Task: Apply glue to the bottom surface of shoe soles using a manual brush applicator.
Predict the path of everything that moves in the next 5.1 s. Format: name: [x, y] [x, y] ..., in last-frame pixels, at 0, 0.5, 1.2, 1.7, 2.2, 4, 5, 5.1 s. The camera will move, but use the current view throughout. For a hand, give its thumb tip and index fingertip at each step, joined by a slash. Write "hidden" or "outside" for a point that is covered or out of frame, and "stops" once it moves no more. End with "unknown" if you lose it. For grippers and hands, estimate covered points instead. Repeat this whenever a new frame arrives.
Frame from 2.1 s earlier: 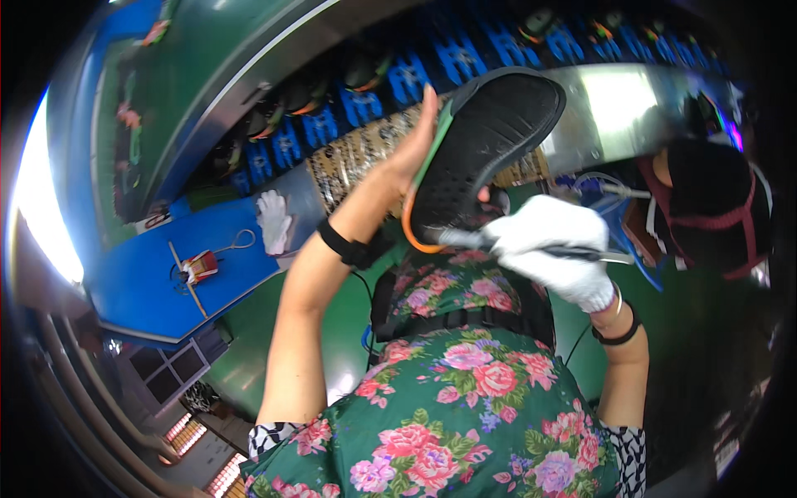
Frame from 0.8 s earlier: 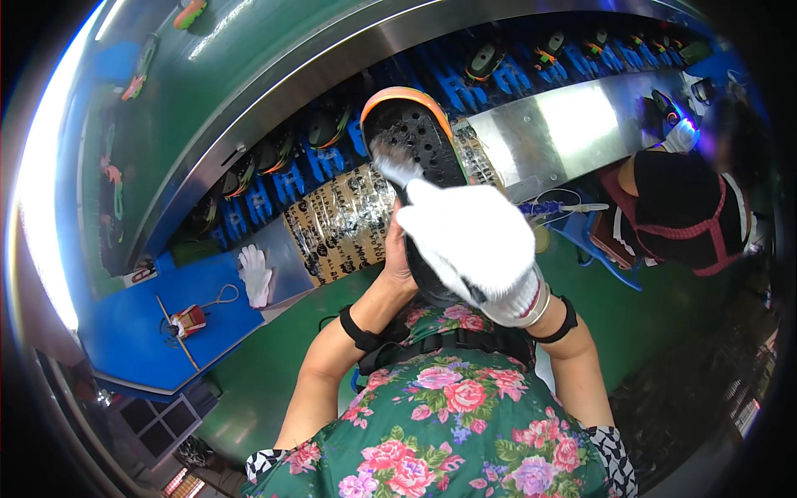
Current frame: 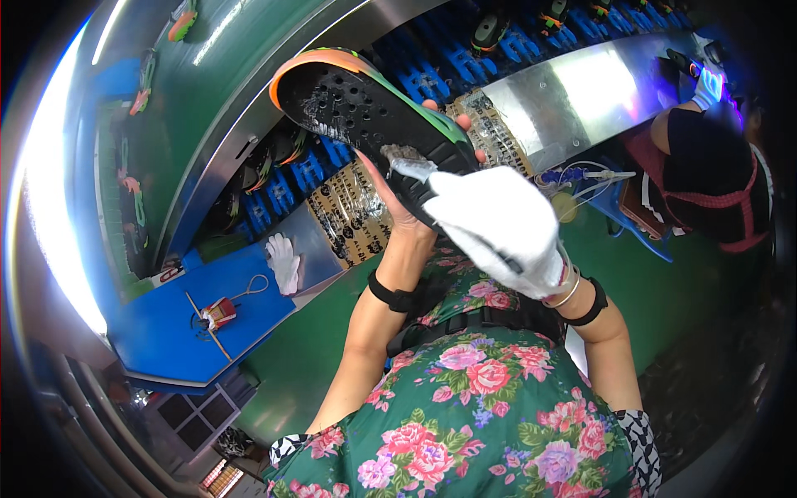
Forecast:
glue brush with black handle: [448, 197] [465, 238] [463, 232] [453, 264] [497, 118] [489, 197] [497, 181] [502, 188]
black sole with orange-green trim: [377, 131] [363, 133] [419, 135] [450, 141] [443, 166] hidden hidden hidden
left hand: [351, 148]/[430, 106] [326, 151]/[391, 90] [348, 136]/[445, 117] [391, 135]/[432, 131] [396, 157]/[463, 156] outside outside outside
right hand: [453, 224]/[440, 203] [461, 249]/[450, 233] [465, 250]/[449, 235] [459, 271]/[440, 262] [480, 121]/[469, 104] [485, 194]/[481, 181] [487, 181]/[480, 167] [492, 186]/[484, 172]

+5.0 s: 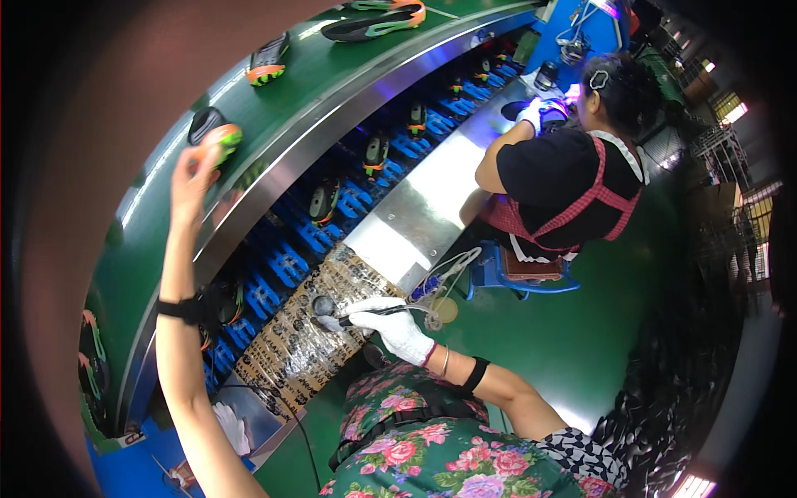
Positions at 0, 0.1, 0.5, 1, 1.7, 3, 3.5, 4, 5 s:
glue brush with black handle: [364, 316] [369, 319] [362, 315] [306, 351] [278, 374] [308, 386] [315, 382] [320, 375] [329, 373]
black sole with orange-green trim: [213, 134] [198, 166] [214, 297] [284, 352] [276, 341] [257, 343] [250, 344] [239, 343] [238, 337]
left hand: [213, 152]/[211, 154] [181, 188]/[188, 185] [229, 310]/[189, 302] [268, 372]/[285, 337] [257, 372]/[292, 329] [280, 353]/[299, 336] [226, 381]/[284, 330] [218, 373]/[267, 323] [209, 375]/[257, 311]
right hand: [356, 319]/[348, 310] [360, 322]/[351, 313] [359, 318]/[344, 307] [308, 361]/[300, 348] [296, 383]/[267, 373] [314, 393]/[294, 388] [323, 397]/[301, 391] [324, 386]/[314, 376] [333, 381]/[322, 371]

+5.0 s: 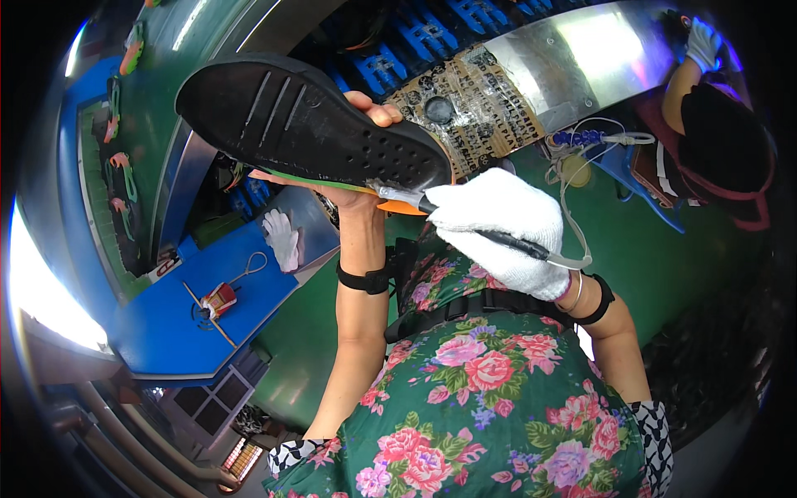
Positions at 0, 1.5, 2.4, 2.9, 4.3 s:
glue brush with black handle: [455, 218] [491, 196] [503, 196] [509, 210] [504, 252]
black sole with orange-green trim: [311, 134] [335, 110] [345, 110] [346, 112] [477, 132]
left hand: [254, 193]/[354, 96] [268, 176]/[348, 58] [287, 177]/[397, 80] [278, 177]/[405, 85] [411, 82]/[477, 100]
right hand: [454, 231]/[446, 214] [491, 212]/[489, 193] [504, 214]/[500, 192] [516, 219]/[509, 204] [493, 265]/[474, 258]

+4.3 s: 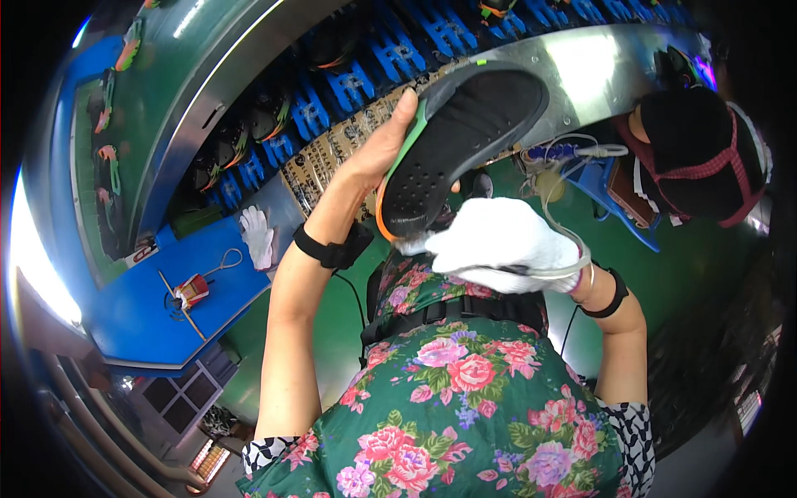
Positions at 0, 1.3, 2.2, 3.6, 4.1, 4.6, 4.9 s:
glue brush with black handle: [473, 255] [470, 152] [438, 149] [462, 192] [442, 231] [440, 247] [448, 212]
black sole with orange-green trim: [455, 139] [417, 139] [389, 122] [363, 94] [403, 91] [440, 116] [429, 102]
left hand: [396, 86]/[458, 109] [367, 144]/[438, 130] [354, 131]/[431, 99] [304, 112]/[406, 62] [333, 98]/[432, 77] [370, 107]/[441, 121] [370, 103]/[436, 112]
right hand: [462, 267]/[443, 259] [464, 163]/[452, 140] [441, 185]/[431, 157] [451, 208]/[445, 188] [440, 250]/[415, 239] [445, 267]/[423, 262] [441, 228]/[431, 212]

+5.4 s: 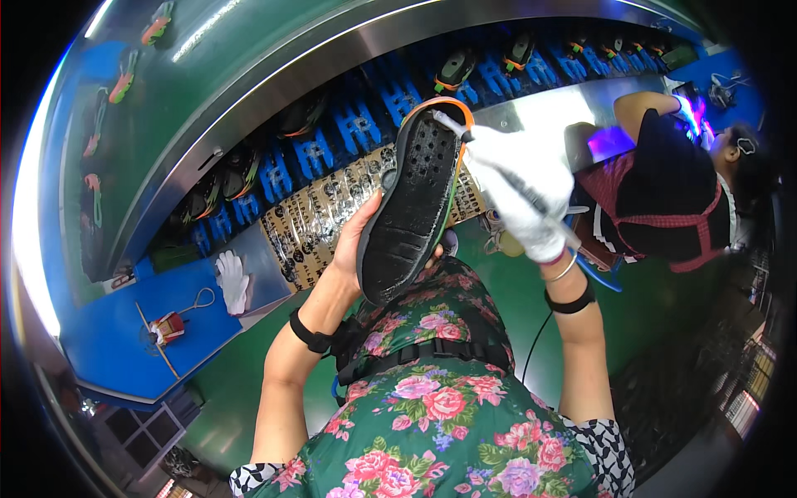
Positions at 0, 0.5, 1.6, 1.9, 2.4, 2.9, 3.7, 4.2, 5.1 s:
glue brush with black handle: [492, 162] [438, 301] [417, 256] [434, 240] [453, 235] [469, 211] [359, 211] [371, 222] [382, 249]
black sole with orange-green trim: [415, 202] [391, 179] hidden hidden hidden hidden hidden hidden hidden
black sole with orange-green trim: hidden hidden hidden hidden outside [286, 140] [349, 213] [348, 202] [327, 191]
left hand: [369, 187]/[430, 197] [336, 181]/[393, 175] [109, 229]/[118, 180] [276, 7]/[272, 1] outside [300, 154]/[286, 129] [291, 234]/[336, 190] [293, 232]/[366, 182] [279, 232]/[393, 218]
right hand: [481, 166]/[476, 149] [435, 314]/[436, 303] [418, 256]/[411, 243] [435, 238]/[428, 225] [453, 234]/[450, 221] [485, 213]/[480, 194] [376, 243]/[352, 215] [383, 265]/[349, 235] [387, 274]/[366, 259]

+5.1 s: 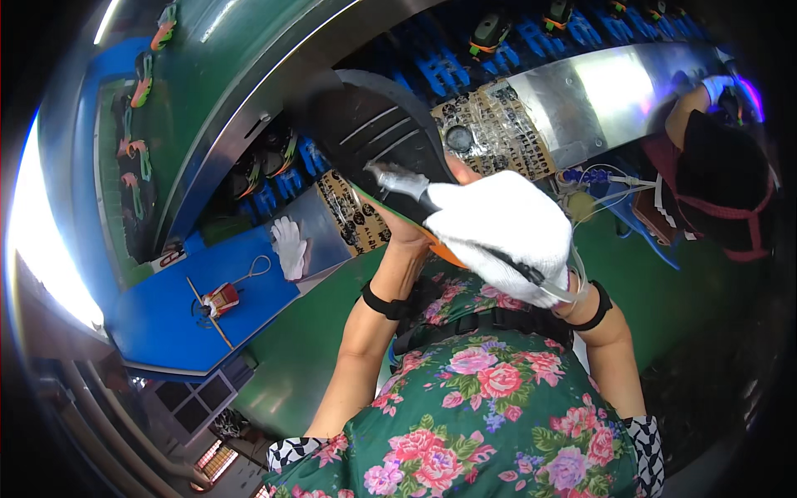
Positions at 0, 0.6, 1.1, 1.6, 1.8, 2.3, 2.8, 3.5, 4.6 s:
glue brush with black handle: [451, 214] [467, 225] [468, 239] [472, 233] [482, 222] [498, 217] [501, 221] [515, 224] [546, 253]
black sole with orange-green trim: [386, 152] [364, 150] [353, 145] [346, 142] [347, 138] [352, 129] [369, 126] [378, 130] [449, 125]
left hand: [336, 198]/[460, 179] [334, 192]/[432, 161] [318, 187]/[418, 146] [319, 181]/[410, 138] [324, 178]/[408, 135] [329, 173]/[417, 125] [322, 180]/[434, 122] [322, 175]/[442, 126] [353, 135]/[492, 141]
right hand: [455, 241]/[434, 225] [469, 247]/[459, 225] [469, 253]/[461, 233] [475, 249]/[471, 237] [477, 244]/[476, 223] [493, 229]/[492, 210] [498, 239]/[500, 220] [515, 242]/[512, 220] [533, 267]/[534, 244]

